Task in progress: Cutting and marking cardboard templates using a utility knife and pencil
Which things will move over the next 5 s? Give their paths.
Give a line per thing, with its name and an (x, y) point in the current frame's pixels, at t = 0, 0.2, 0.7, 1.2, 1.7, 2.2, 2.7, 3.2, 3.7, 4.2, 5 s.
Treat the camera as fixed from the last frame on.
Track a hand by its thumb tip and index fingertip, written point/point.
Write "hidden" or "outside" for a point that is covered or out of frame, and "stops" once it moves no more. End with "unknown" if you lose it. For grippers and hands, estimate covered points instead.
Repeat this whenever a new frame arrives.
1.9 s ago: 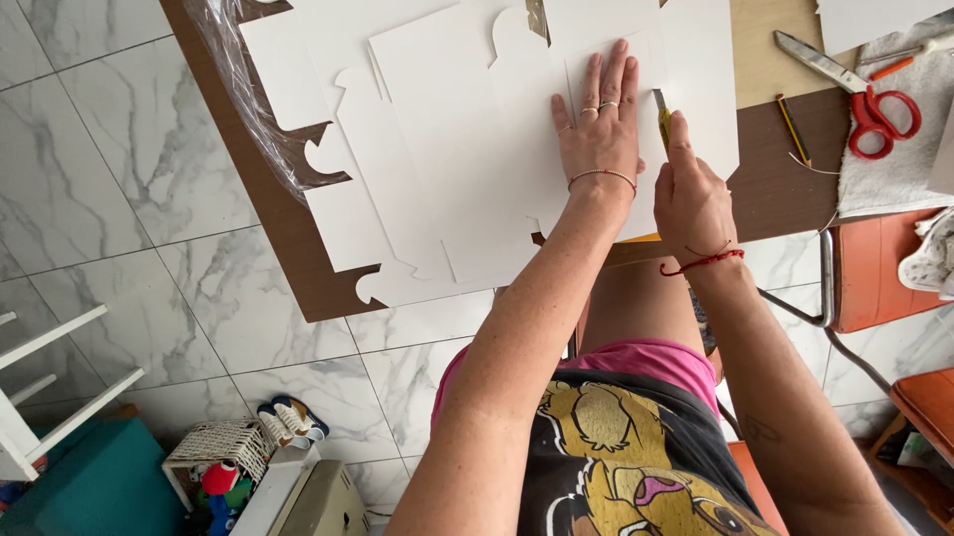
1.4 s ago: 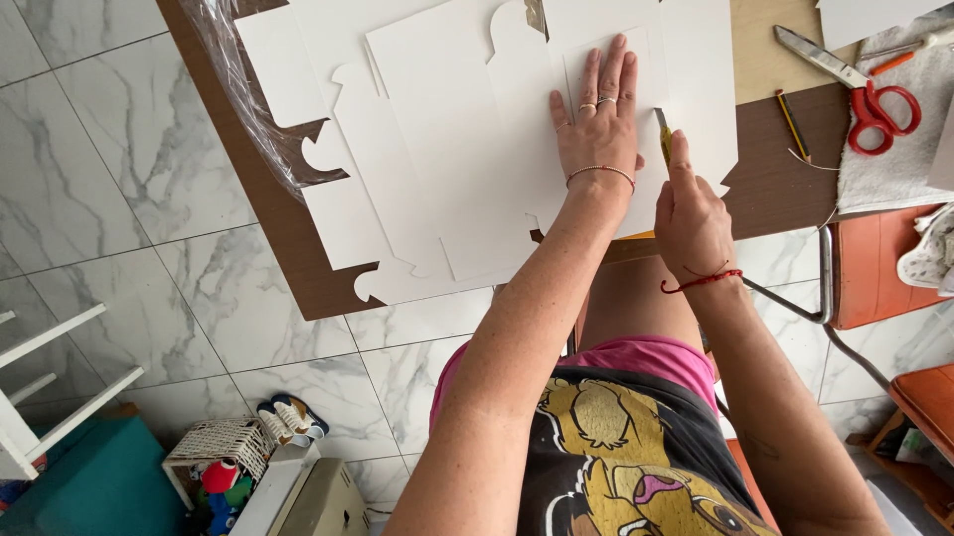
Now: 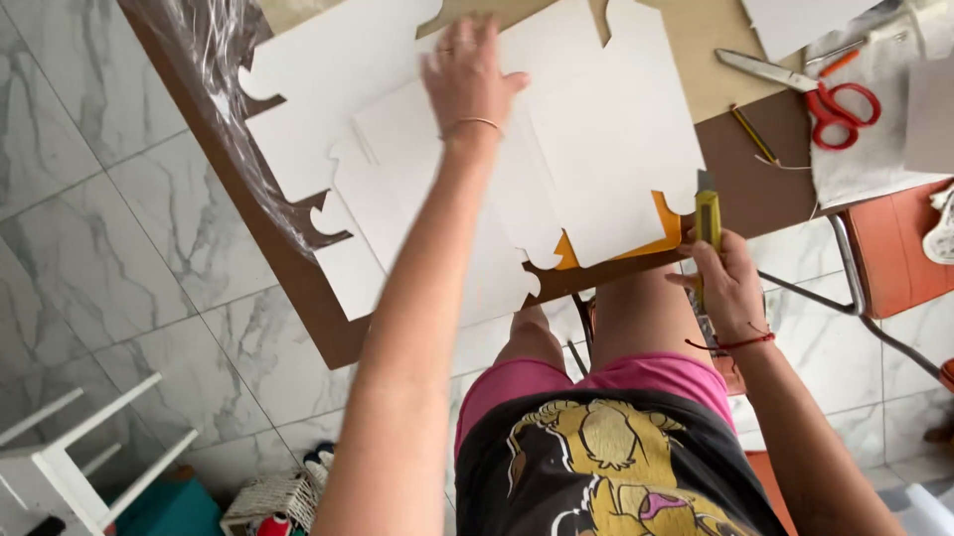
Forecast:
yellow utility knife: (707, 232) (693, 227) (721, 201) (731, 129) (642, 157) (661, 141) (661, 144) (572, 212) (561, 205) (560, 204) (550, 201)
white cardboard box template: (522, 164) (527, 159) (550, 183) (549, 220) (575, 206) (577, 204) (579, 203) (576, 213) stops
left hand: (526, 82)/(490, 21) (515, 67)/outside (460, 102)/(444, 127) (438, 199)/(437, 209) (483, 197)/(434, 183) (554, 180)/(519, 167) (524, 164)/(524, 170) (519, 167)/(512, 170) (522, 178)/(511, 172) stops
right hand: (696, 243)/(687, 239) (686, 237)/(680, 226) (710, 210)/(706, 194) (711, 158)/(711, 150) (641, 181)/(651, 141) (654, 167)/(658, 140) (655, 169)/(652, 147) (586, 219)/(562, 202) (578, 206)/(555, 196) (577, 205)/(554, 196) (567, 195)/(550, 194)

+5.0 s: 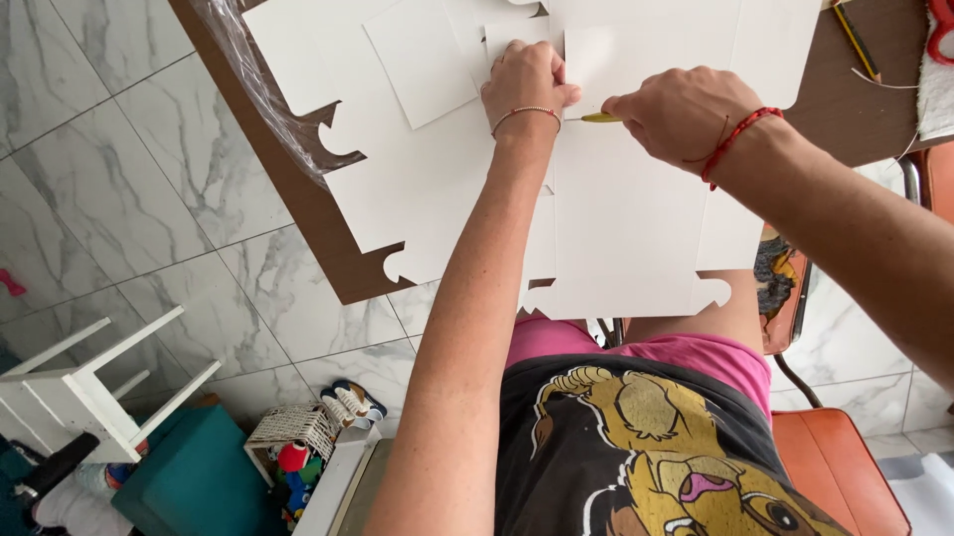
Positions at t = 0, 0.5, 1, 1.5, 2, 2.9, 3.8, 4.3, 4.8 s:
yellow utility knife: (611, 118) (616, 121) (794, 28) (774, 90) (703, 53) stops
white cardboard box template: (629, 137) (633, 137) (662, 107) (625, 152) stops
left hand: (571, 95)/(558, 84) (572, 96)/(560, 83) (603, 46)/(593, 67) (628, 61)/(626, 67) (645, 73)/(624, 63) stops
right hand: (634, 109)/(610, 110) (638, 119)/(617, 113) (790, 48)/(775, 49) (770, 120)/(766, 84) (730, 79)/(704, 32) (731, 75)/(701, 34) (732, 76)/(703, 36) (732, 76)/(700, 36) (727, 74)/(694, 37)

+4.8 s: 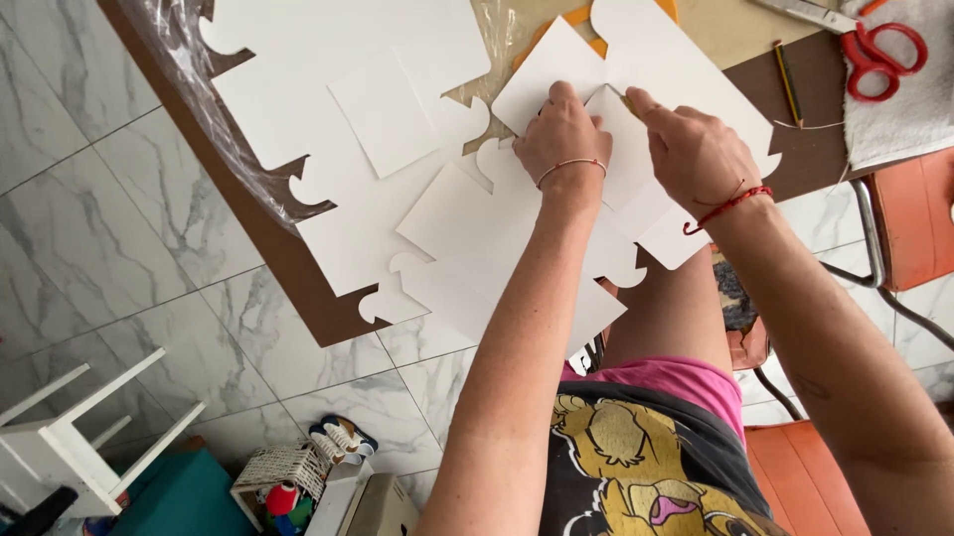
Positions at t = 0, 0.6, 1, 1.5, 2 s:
yellow utility knife: (635, 109) (710, 82) (697, 72) (664, 103) (642, 106)
left hand: (590, 121)/(569, 113) (592, 115)/(579, 119) (593, 105)/(586, 126) stops
right hand: (663, 127)/(631, 94) (701, 103)/(695, 95) (697, 100)/(681, 85) (682, 120)/(664, 79) (665, 126)/(643, 86)

